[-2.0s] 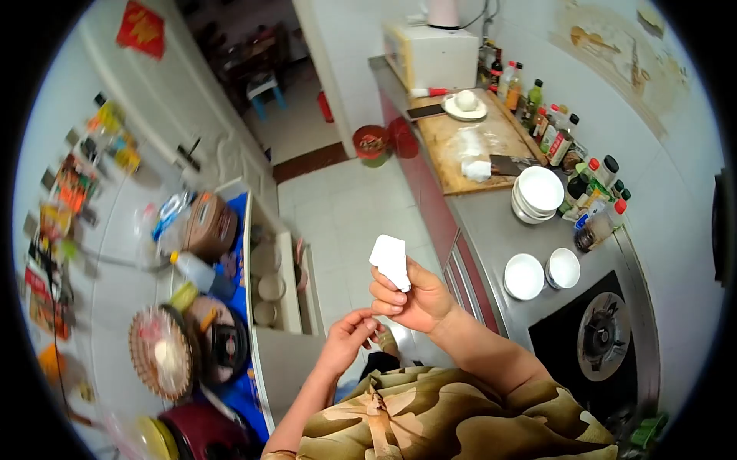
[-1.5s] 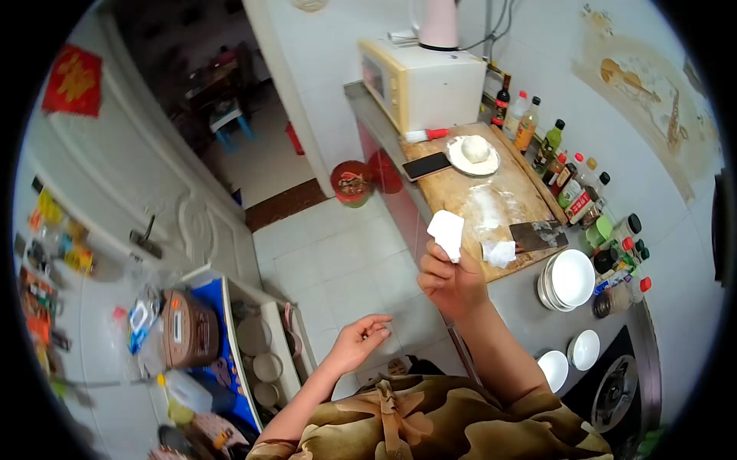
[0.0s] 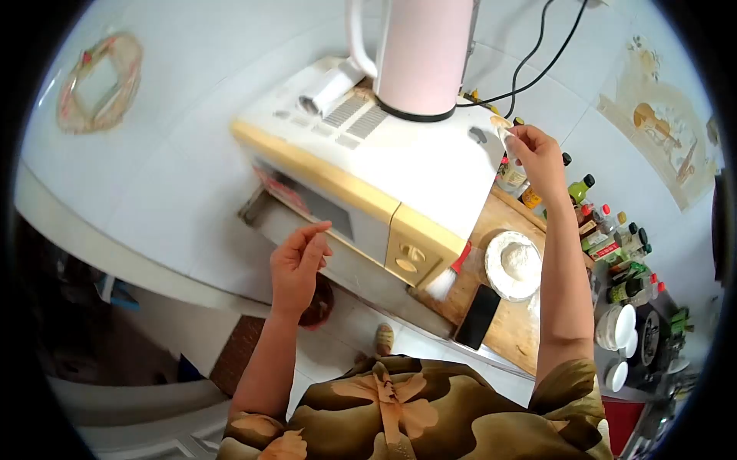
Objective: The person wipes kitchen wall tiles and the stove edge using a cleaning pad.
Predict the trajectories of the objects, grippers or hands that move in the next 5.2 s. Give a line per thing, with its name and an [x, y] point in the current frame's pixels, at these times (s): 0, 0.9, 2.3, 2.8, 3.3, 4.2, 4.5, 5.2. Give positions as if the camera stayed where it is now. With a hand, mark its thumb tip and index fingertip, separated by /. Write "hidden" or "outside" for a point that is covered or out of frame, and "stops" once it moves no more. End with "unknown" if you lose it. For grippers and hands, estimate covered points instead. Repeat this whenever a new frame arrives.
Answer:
white cleaning wipe: [503, 137] [475, 130] [479, 128] [481, 117] [502, 111] [497, 116] stops
left hand: [321, 240]/[329, 227] [343, 117]/[352, 110] [348, 125]/[352, 113] stops
right hand: [514, 137]/[511, 138] [481, 130]/[482, 129] [484, 127]/[487, 128] [484, 125]/[486, 126] [509, 111]/[511, 112] [504, 117]/[506, 118] stops

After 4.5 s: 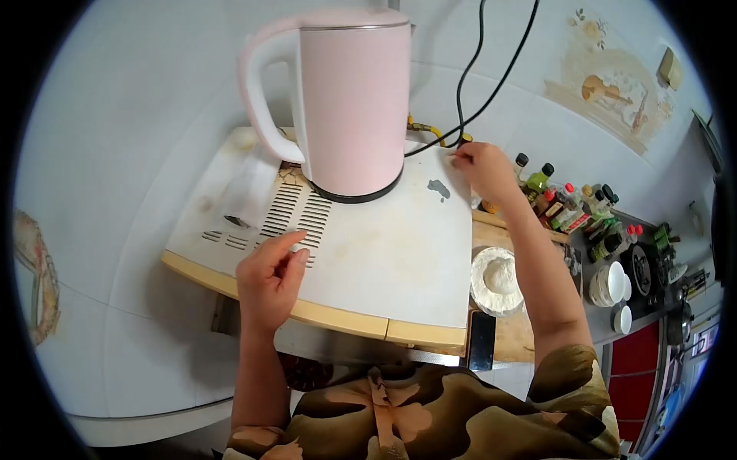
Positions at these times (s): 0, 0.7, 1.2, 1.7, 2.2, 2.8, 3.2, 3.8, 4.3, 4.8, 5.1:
white cleaning wipe: [451, 158] [451, 156] [440, 164] [452, 159] [435, 172] [424, 187] [447, 173] [418, 175] [430, 200] [407, 196] [397, 218]
right hand: [459, 157]/[460, 156] [461, 156]/[462, 157] [459, 157]/[459, 156] [459, 164]/[459, 162] [445, 179]/[445, 176] [441, 183]/[443, 181] [459, 177]/[460, 174] [434, 177]/[434, 173] [438, 209]/[438, 203] [423, 195]/[424, 193] [421, 213]/[414, 210]

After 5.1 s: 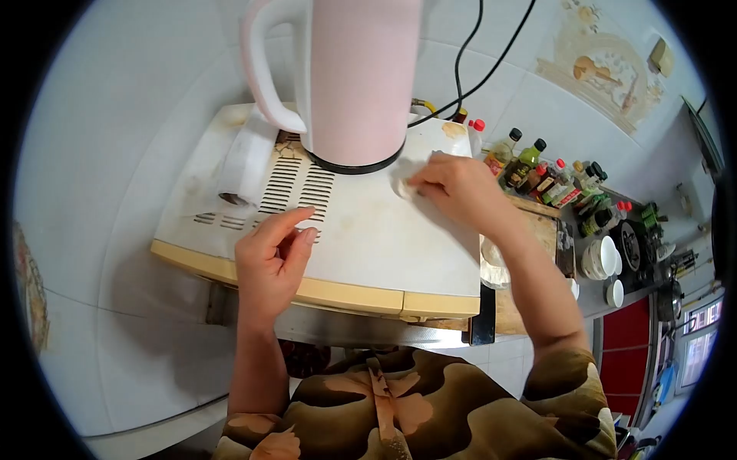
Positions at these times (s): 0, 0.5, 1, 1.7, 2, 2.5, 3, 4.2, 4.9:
white cleaning wipe: [405, 187] [434, 188] [505, 234] [590, 395] [598, 427] [621, 409] [634, 384] [656, 372] [664, 330]
left hand: [312, 233]/[309, 214] [309, 232]/[314, 213] [306, 242]/[307, 222] [583, 407]/[588, 398] [597, 426]/[598, 424] [619, 407]/[621, 405] [635, 379]/[636, 378] [658, 365]/[659, 365] [664, 325]/[664, 324]
right hand: [430, 181]/[422, 178] [455, 193]/[448, 186] [514, 239]/[499, 230] [585, 401]/[588, 397] [593, 431]/[596, 430] [617, 418]/[622, 411] [632, 390]/[633, 386] [657, 377]/[657, 370] [665, 332]/[666, 331]

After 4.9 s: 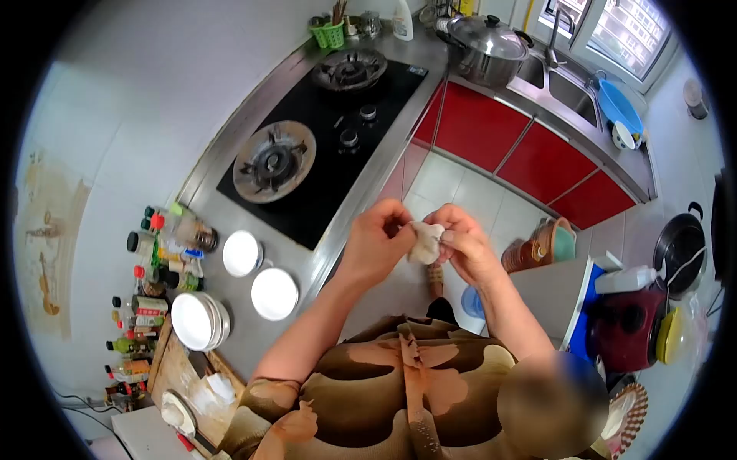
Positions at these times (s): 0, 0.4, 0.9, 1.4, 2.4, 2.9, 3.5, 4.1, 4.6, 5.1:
white cleaning wipe: [425, 242] [447, 125] [406, 75] [369, 53] [346, 38] [332, 41] [317, 39] [310, 42] outside outside
left hand: [412, 227]/[411, 226] [435, 123]/[435, 121] [392, 79]/[390, 79] [357, 57]/[356, 56] [345, 39]/[344, 38] [305, 44]/[302, 42] [296, 141]/[286, 144] [292, 116]/[279, 122] [324, 20]/[321, 21] [351, 27]/[349, 23]
right hand: [439, 237]/[437, 230] [459, 125]/[455, 120] [415, 65]/[418, 62] [377, 54]/[378, 51] [356, 41]/[351, 40] [335, 41]/[325, 39] [319, 36]/[320, 37] [313, 41]/[315, 41] outside outside

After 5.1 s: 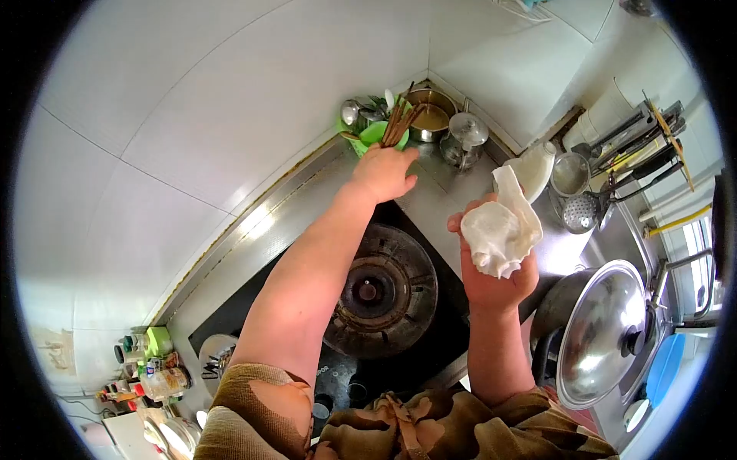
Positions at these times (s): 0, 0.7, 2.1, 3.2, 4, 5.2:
white cleaning wipe: [501, 230] [526, 239] [337, 181] [327, 171] [282, 217] [315, 193]
green utensil holder with chopsticks and spoons: [373, 131] [385, 145] [446, 204] stops
left hand: [412, 176]/[414, 154] [448, 175]/[434, 152] [364, 324]/[363, 305] outside outside/[290, 452] [289, 456]/[292, 449]
right hand: [535, 249]/[500, 186] [554, 256]/[528, 196] [354, 182]/[352, 179] [318, 170]/[324, 168] [288, 204]/[291, 199] [312, 192]/[313, 186]

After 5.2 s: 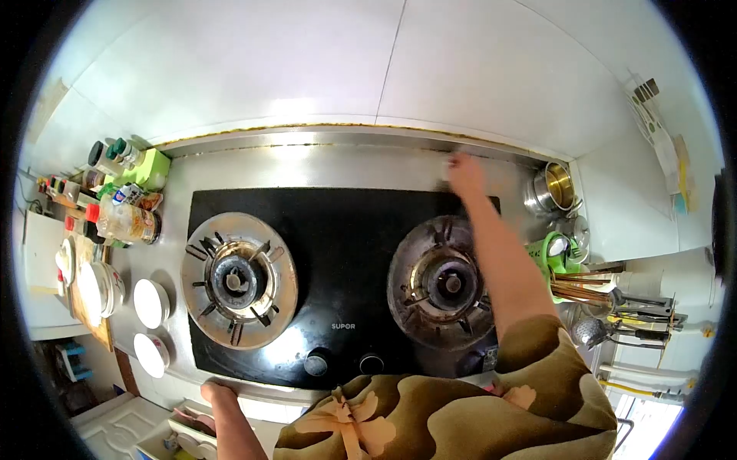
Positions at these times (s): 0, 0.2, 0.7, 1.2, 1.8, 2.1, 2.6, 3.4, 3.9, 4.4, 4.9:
white cleaning wipe: [449, 168] [387, 163] [368, 162] [481, 174] [490, 173] [355, 165] [404, 167] [392, 166] [381, 162] [459, 178] [461, 179]
right hand: [450, 166]/[451, 161] [401, 160]/[402, 155] [376, 159]/[377, 156] [468, 170]/[470, 164] [477, 169]/[482, 165] [369, 162]/[369, 163] [412, 167]/[414, 164] [400, 167]/[402, 165] [398, 166]/[394, 162] [469, 172]/[467, 165] [469, 178]/[468, 169]

